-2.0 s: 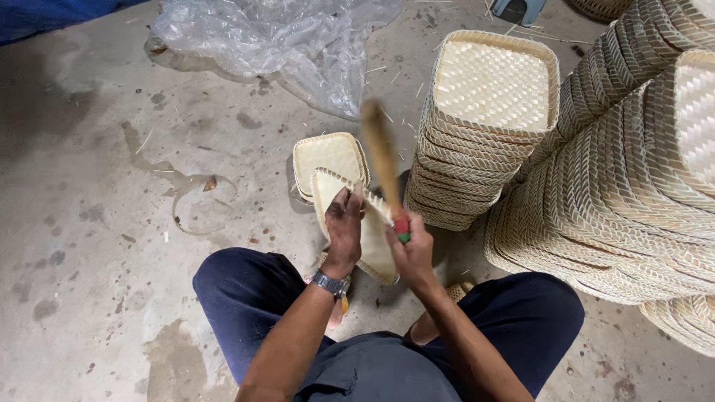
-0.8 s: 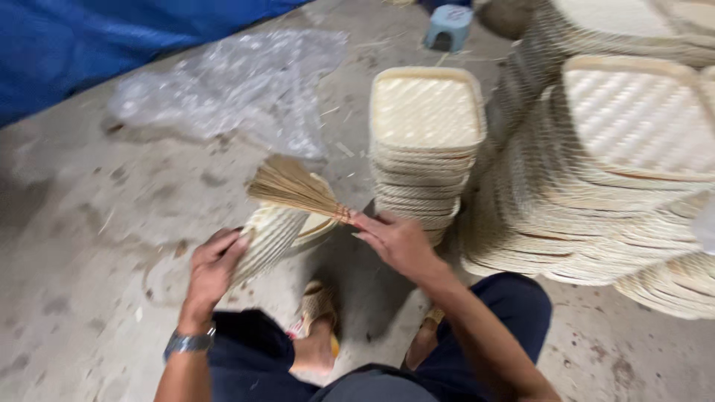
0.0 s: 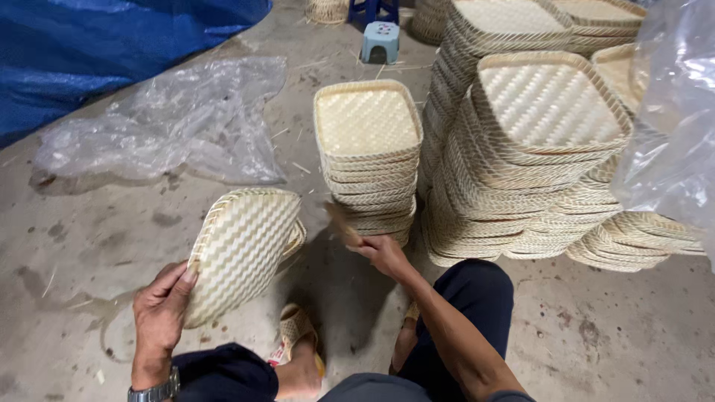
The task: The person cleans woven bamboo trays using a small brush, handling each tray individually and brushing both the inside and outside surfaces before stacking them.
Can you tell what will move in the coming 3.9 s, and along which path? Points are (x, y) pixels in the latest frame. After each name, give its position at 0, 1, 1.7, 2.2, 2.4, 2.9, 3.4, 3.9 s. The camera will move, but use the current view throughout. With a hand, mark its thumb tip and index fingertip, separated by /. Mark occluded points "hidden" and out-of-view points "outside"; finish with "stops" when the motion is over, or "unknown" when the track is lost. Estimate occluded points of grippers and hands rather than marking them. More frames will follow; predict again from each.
small straw brush with red handle: (344, 227) (221, 281) (314, 160) (340, 186) (359, 177) (383, 174) (401, 172) (415, 173)
square woven bamboo tray: (240, 255) (206, 232) (251, 246) (265, 239) (274, 231) (286, 225) (289, 217) (293, 213)
left hand: (197, 274)/(199, 260) (196, 261)/(204, 251) (239, 270)/(239, 258) (289, 318)/(295, 289) (269, 306)/(240, 284) (237, 294)/(246, 278) (250, 288)/(251, 273) (246, 284)/(245, 271)
right hand: (354, 246)/(350, 238) (313, 290)/(295, 276) (339, 220)/(331, 209) (332, 244)/(339, 248) (346, 237)/(348, 234) (362, 234)/(364, 226) (369, 233)/(371, 223) (375, 233)/(377, 225)

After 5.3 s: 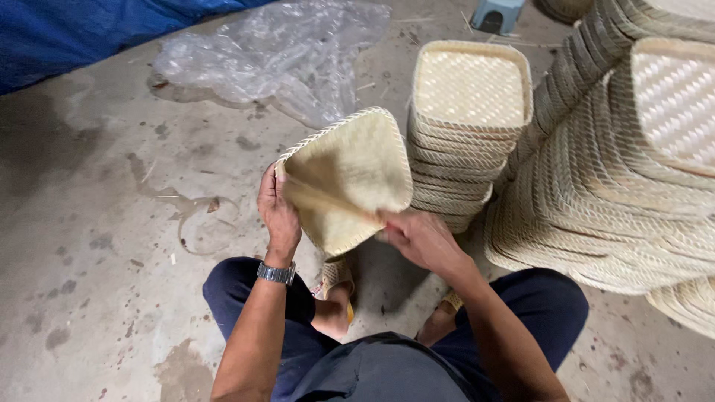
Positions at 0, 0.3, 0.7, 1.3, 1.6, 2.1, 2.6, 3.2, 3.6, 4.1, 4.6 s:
small straw brush with red handle: (330, 203) (342, 230) (453, 140) (450, 92) (443, 79) (433, 96) (443, 95) (463, 92) (364, 125) (446, 158) (424, 122)
square woven bamboo tray: (346, 179) (322, 150) (279, 145) (318, 153) (323, 156) (322, 162) (331, 164) (331, 176) (313, 161) (263, 154) (297, 160)
left hand: (281, 174)/(286, 162) (247, 162)/(250, 149) (194, 189)/(198, 173) (232, 216)/(231, 199) (311, 204)/(295, 186) (354, 185)/(333, 157) (348, 186)/(317, 157) (215, 205)/(213, 192) (248, 193)/(258, 183) (224, 214)/(227, 197) (257, 219)/(263, 200)
right hand: (396, 219)/(395, 198) (387, 234)/(381, 228) (419, 204)/(419, 200) (393, 165)/(401, 167) (391, 165)/(401, 170) (385, 176)/(393, 180) (392, 175)/(400, 181) (406, 175)/(415, 172) (415, 183)/(419, 157) (414, 220)/(414, 217) (372, 188)/(382, 174)

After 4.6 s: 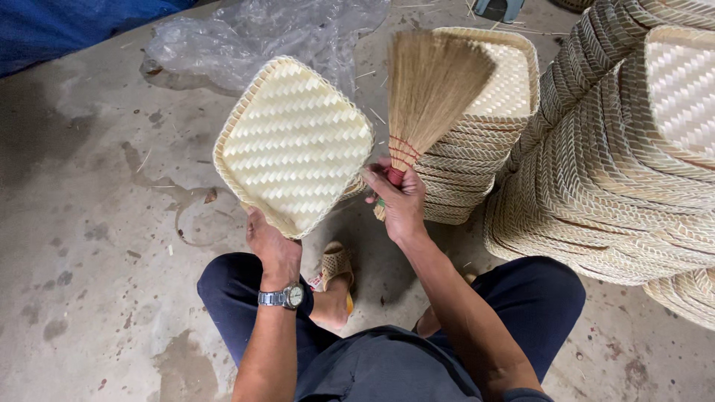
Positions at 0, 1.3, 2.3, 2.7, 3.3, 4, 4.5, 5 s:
small straw brush with red handle: (425, 109) (455, 96) (386, 262) (360, 281) (362, 282) (360, 282) (367, 278) (377, 291)
square woven bamboo tray: (293, 146) (308, 148) (367, 71) (457, 68) (474, 86) (468, 88) (480, 78) (480, 78)
left hand: (251, 207)/(258, 188) (273, 214)/(281, 201) (293, 104)/(292, 95) (384, 60)/(386, 75) (403, 79)/(404, 94) (399, 83)/(401, 93) (369, 83)/(375, 105) (322, 205)/(316, 189)
right hand: (370, 177)/(381, 162) (381, 175)/(393, 172) (402, 296)/(408, 288) (383, 315)/(387, 304) (388, 320)/(390, 312) (389, 318)/(388, 311) (394, 315)/(391, 307) (397, 324)/(400, 314)

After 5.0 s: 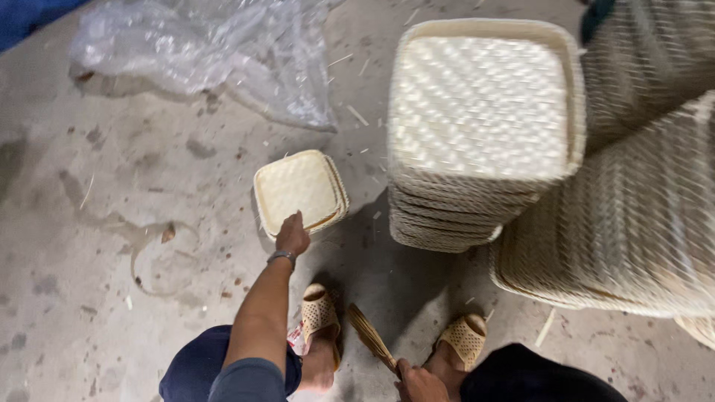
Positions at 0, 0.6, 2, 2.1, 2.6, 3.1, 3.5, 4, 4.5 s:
small straw brush with red handle: (374, 341) (375, 337) (421, 270) (391, 275) (343, 282) (412, 252) (393, 238) (265, 343) (269, 366)
square woven bamboo tray: (296, 192) (305, 207) (323, 264) (315, 255) (274, 241) (294, 243) (320, 293) (299, 234) (253, 236)
left hand: (307, 229)/(298, 209) (315, 241)/(314, 237) (210, 322)/(213, 291) (207, 322)/(206, 295) (188, 331)/(152, 317) (188, 361)/(165, 330) (150, 370)/(158, 319) (179, 317)/(170, 285) (144, 353)/(121, 325)
right hand: (398, 384)/(400, 368) (397, 366)/(397, 348) (402, 332)/(408, 325) (407, 335)/(413, 317) (369, 329)/(367, 314) (380, 318)/(412, 323) (387, 315)/(406, 313) (337, 367)/(334, 346) (347, 379)/(341, 361)

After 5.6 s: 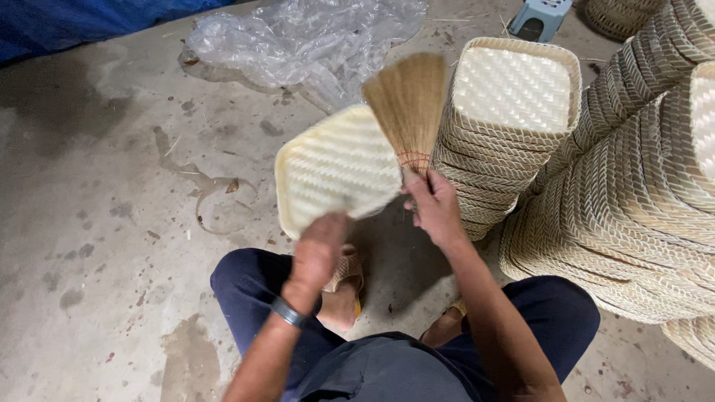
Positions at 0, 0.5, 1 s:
small straw brush with red handle: (409, 117) (427, 173) (407, 172)
square woven bamboo tray: (338, 172) (312, 179) (318, 163)
left hand: (342, 233)/(347, 211) (274, 196)/(276, 182) (272, 185)/(278, 174)
right hand: (410, 177)/(407, 175) (428, 199)/(428, 201) (409, 200)/(411, 194)

